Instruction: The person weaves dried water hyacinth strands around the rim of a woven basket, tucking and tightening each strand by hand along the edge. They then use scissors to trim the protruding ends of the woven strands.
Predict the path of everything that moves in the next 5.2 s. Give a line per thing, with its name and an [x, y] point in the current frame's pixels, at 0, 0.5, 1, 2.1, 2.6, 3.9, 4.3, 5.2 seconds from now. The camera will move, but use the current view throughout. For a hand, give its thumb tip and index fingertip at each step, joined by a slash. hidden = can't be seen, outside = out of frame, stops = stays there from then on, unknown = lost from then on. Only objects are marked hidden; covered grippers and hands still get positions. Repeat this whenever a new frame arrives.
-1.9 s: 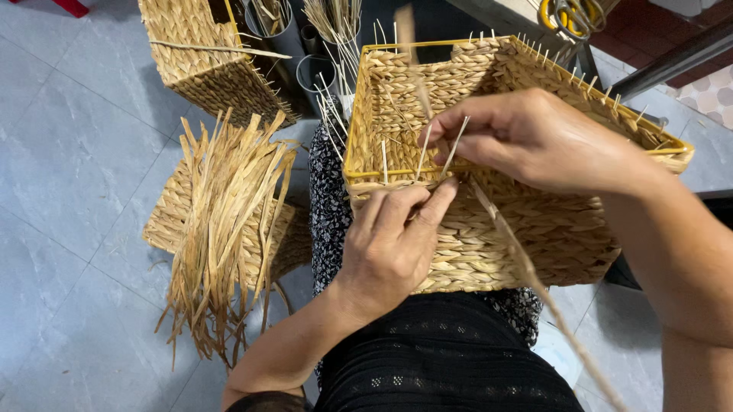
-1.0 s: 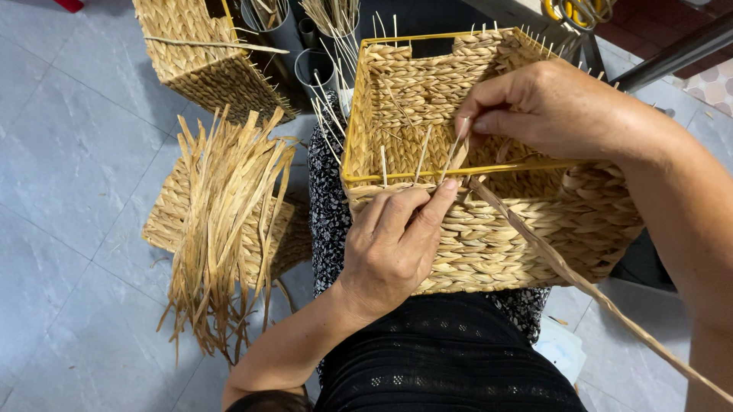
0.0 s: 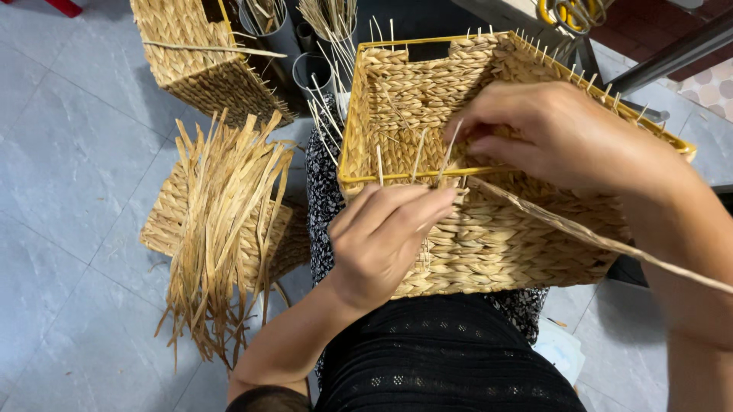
woven basket with yellow wire rim: [493, 172] [497, 173] [497, 175] [488, 180] [492, 176] [494, 172] [494, 174] [477, 180]
long pale hyacinth strand: [596, 238] [624, 235] [568, 259] [310, 224] [349, 209] [331, 204] [318, 189] [334, 191]
short tan hyacinth strand: [452, 189] [450, 208] [447, 230] [402, 258] [402, 258] [416, 217] [372, 243] [372, 252]
thin pale doubled stake: [450, 149] hidden hidden hidden [463, 170] hidden hidden hidden
left hand: [460, 210]/[456, 189] [519, 246]/[525, 221] [445, 325]/[456, 304] [380, 207]/[369, 197] [334, 216]/[339, 198] [401, 236]/[405, 228] [362, 215]/[347, 186] [339, 262]/[329, 240]
right hand: [474, 151]/[455, 130] [504, 209]/[493, 191] [472, 192]/[467, 183] [435, 200]/[441, 189] [473, 185]/[473, 156] [482, 193]/[492, 183] [436, 174]/[454, 170] [686, 17]/[678, 16]

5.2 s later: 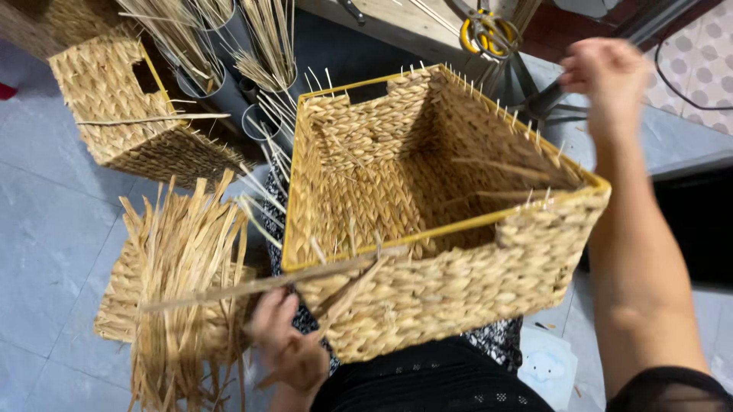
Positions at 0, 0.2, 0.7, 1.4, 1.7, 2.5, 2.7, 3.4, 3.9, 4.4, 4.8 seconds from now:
woven basket with yellow wire rim: [429, 217] [431, 219] [431, 218] [446, 223] [450, 239] [449, 226] [455, 209] [463, 194] [461, 219] stops
large dark metal scissors: [490, 26] [490, 26] [484, 18] [672, 261] [494, 333] [434, 321] [474, 308] [583, 298] [597, 304] [596, 304] [592, 300]
short tan hyacinth strand: [338, 307] [344, 311] [351, 322] [339, 301] [334, 310] [325, 325] [377, 303] stops
left hand: [304, 326]/[290, 304] [317, 324]/[295, 307] [312, 329]/[291, 310] [329, 304]/[309, 301] [351, 292]/[333, 283] [334, 295]/[325, 291] [354, 355]/[355, 331] [379, 272]/[371, 253] [393, 232]/[388, 234] [382, 223]/[378, 229] [384, 232]/[377, 227]
right hand: [586, 41]/[580, 41] [515, 39]/[514, 26] [498, 34]/[499, 11] [621, 235]/[634, 204] [516, 300]/[511, 267] [483, 299]/[454, 262] [511, 286]/[507, 251] [553, 280]/[592, 254] [552, 288]/[579, 261] [557, 288]/[583, 258] [550, 287]/[579, 261]

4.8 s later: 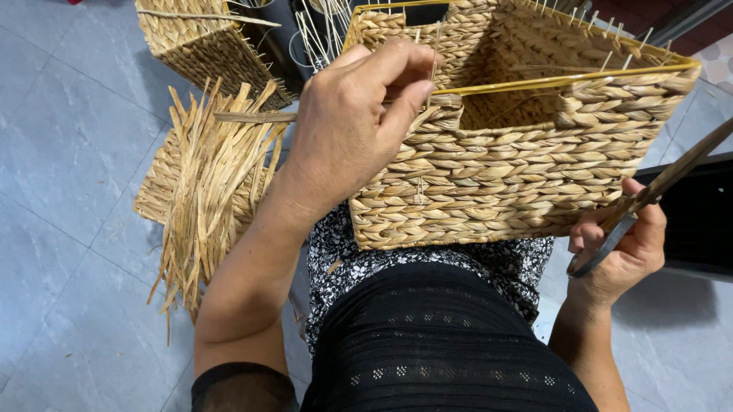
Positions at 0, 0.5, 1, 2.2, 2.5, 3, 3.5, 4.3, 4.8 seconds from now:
woven basket with yellow wire rim: [504, 112] [506, 110] [506, 110] [512, 104] [515, 102] [506, 109] [481, 132] [468, 165] [515, 127]
large dark metal scissors: [638, 200] [634, 203] [635, 202] [484, 214] [476, 212] [474, 222] outside outside outside
thin pale doubled stake: [434, 69] [423, 61] [412, 62] [523, 97] stops
left hand: [432, 80]/[426, 74] [419, 47]/[419, 56] [402, 23]/[410, 2] [381, 186]/[383, 176] [391, 182]/[384, 172] [393, 191]/[387, 187] [336, 188]/[326, 177] [350, 224]/[333, 189] [380, 194]/[350, 155]
right hand: [586, 217]/[623, 195] [586, 222]/[622, 197] [587, 217]/[622, 194] [518, 242]/[502, 194] [507, 237]/[492, 189] [509, 248]/[491, 199] [717, 112]/outside outside unknown

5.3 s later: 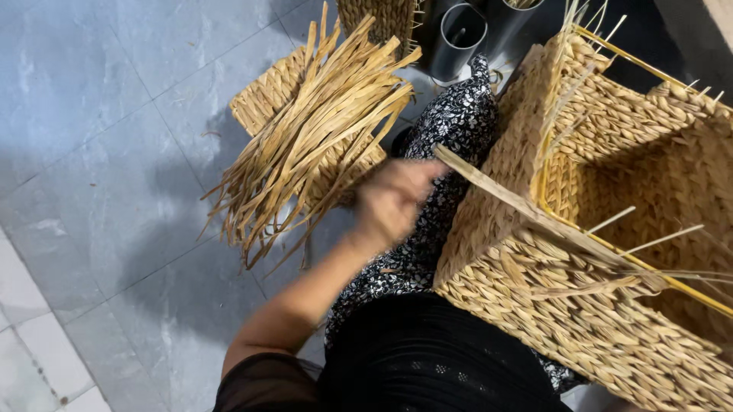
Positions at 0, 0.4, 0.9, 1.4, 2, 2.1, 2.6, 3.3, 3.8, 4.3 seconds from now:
long tapered hyacinth strand: hidden hidden hidden hidden hidden hidden hidden [283, 163] [457, 315] [393, 285]
left hand: [426, 178]/[434, 176] [361, 124]/[356, 108] [347, 109]/[341, 104] [348, 114]/[346, 103] [319, 104]/[324, 102] [324, 101]/[333, 100] [339, 105]/[332, 99] [282, 169]/[297, 167] [337, 283]/[355, 263] [499, 392]/[549, 367]
right hand: [684, 280]/[732, 271] [673, 292]/[724, 284] [668, 292]/[719, 284] [669, 316]/[722, 312] [649, 353]/[702, 351] [650, 355]/[703, 353] [658, 358]/[708, 356] [624, 388]/[684, 371] [637, 394]/[644, 385] [535, 356]/[551, 353]

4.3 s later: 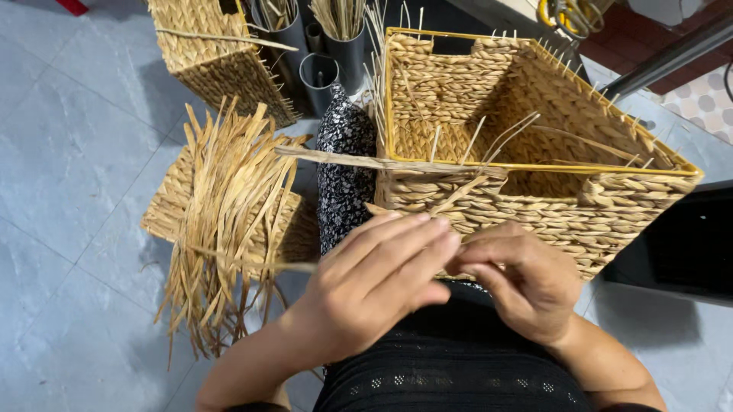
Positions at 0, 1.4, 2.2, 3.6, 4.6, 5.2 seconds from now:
woven basket with yellow wire rim: [515, 166] [504, 170] [514, 167] [514, 162] [522, 161] [498, 155]
long pale hyacinth strand: [384, 164] [340, 164] [333, 188] [395, 189] [376, 201] [403, 191]
short tan hyacinth strand: [441, 204] hidden hidden [350, 163] [381, 165] [381, 165]
long tapered hyacinth strand: [321, 268] [345, 187] [307, 180] [293, 249] [335, 241] [352, 245]
thin pale doubled stake: [510, 134] [545, 234] [525, 104] [500, 93] [511, 94] [513, 138]
left hand: [438, 298]/[446, 249] [469, 189]/[464, 171] [450, 194]/[454, 172] [397, 178]/[394, 166] [413, 249]/[409, 223] [215, 168]/[214, 164]
right hand: [468, 263]/[474, 252] [492, 205]/[511, 198] [487, 140]/[498, 133] [453, 168]/[454, 162] [454, 162]/[462, 152] [541, 188]/[543, 178]

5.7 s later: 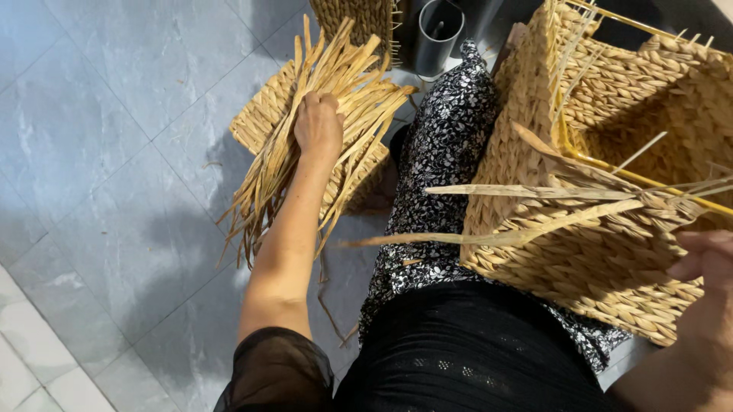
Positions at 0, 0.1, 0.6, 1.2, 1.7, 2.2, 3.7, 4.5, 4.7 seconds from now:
woven basket with yellow wire rim: [619, 177] [619, 177] [619, 177] [619, 177] [619, 177] [619, 177] [647, 202] stops
long tapered hyacinth strand: [498, 239] [498, 239] [498, 239] [498, 239] [498, 239] [498, 239] [574, 227] [540, 253] [601, 214]
golden hyacinth strand: hidden hidden [325, 93] [342, 93] [319, 63] [458, 187] [465, 144] [434, 104] [470, 124]
thin pale doubled stake: [704, 187] [704, 187] [704, 187] [704, 187] [704, 187] [704, 187] [704, 187] [715, 173] outside
left hand: [344, 113]/[338, 103] [342, 112]/[338, 104] [320, 98]/[323, 95] [333, 104]/[330, 98] [319, 76]/[317, 66] [421, 173]/[441, 166] [607, 207]/[617, 188] [604, 202]/[609, 190] [582, 229]/[587, 197]
right hand: [696, 266]/[691, 263] [700, 265]/[691, 263] [691, 255]/[683, 256] [680, 251]/[673, 245] [657, 241]/[655, 231] [583, 217]/[599, 197] [624, 233]/[650, 239] [631, 211]/[652, 209] [646, 176]/[672, 178]

